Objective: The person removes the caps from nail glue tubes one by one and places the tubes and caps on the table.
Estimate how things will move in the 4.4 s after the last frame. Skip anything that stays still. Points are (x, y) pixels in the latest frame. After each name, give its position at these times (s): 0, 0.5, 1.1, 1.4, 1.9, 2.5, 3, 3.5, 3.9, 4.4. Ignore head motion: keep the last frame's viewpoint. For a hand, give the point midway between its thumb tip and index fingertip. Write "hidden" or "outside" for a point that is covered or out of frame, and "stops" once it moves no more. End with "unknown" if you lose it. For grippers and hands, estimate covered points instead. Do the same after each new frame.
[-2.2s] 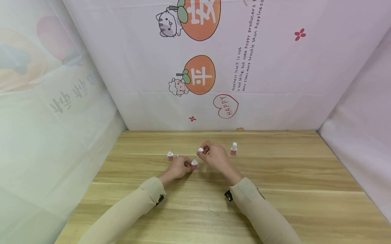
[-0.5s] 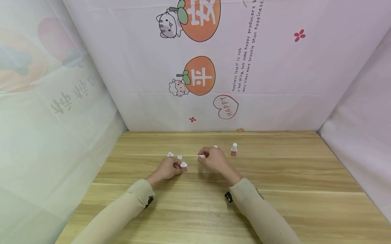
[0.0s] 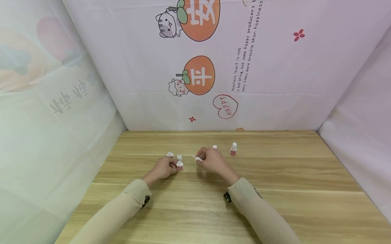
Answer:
white glue cap with brush: (199, 159) (197, 160) (193, 160) (191, 161) (188, 162) (187, 164) stops
left hand: (182, 170) (179, 169) (177, 169) (176, 171) (175, 173) (176, 174) (177, 174) (177, 175) (178, 176) (180, 177)
right hand: (201, 160) (199, 161) (196, 162) (195, 162) (192, 163) (190, 165) (189, 166) (190, 166) (195, 166) (199, 165)

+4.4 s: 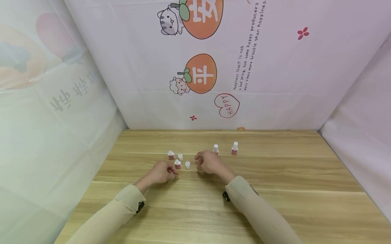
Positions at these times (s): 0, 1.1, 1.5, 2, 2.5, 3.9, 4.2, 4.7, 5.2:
left hand: (181, 177) (188, 180) (191, 181) (194, 181) (197, 180) (209, 178) (212, 177) (215, 176) (216, 176)
right hand: (200, 165) (209, 162) (212, 161) (214, 160) (217, 159) (223, 153) (224, 151) (223, 149) (220, 147)

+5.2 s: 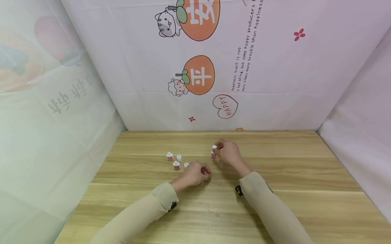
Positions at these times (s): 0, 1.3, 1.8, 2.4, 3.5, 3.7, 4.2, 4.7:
small nail glue bottle with pink label: (213, 155) (214, 162) (214, 164) (212, 168) stops
white glue cap with brush: (214, 148) (215, 155) (215, 158) (213, 161) stops
right hand: (218, 148) (218, 155) (218, 158) (216, 162) stops

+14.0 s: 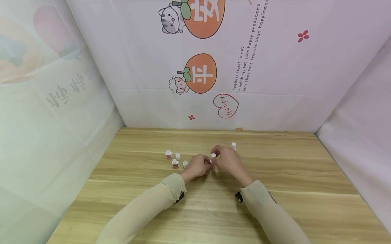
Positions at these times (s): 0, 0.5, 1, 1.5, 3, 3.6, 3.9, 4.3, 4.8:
white glue cap with brush: (213, 155) (214, 155) (214, 154) (216, 152) (225, 158) (224, 162) (223, 165) (221, 166) (215, 167)
left hand: (215, 166) (215, 166) (216, 165) (216, 166) (212, 170) (208, 174) (207, 176) stops
right hand: (216, 157) (216, 157) (217, 156) (218, 153) (226, 158) (224, 163) (223, 165) (222, 166) (219, 167)

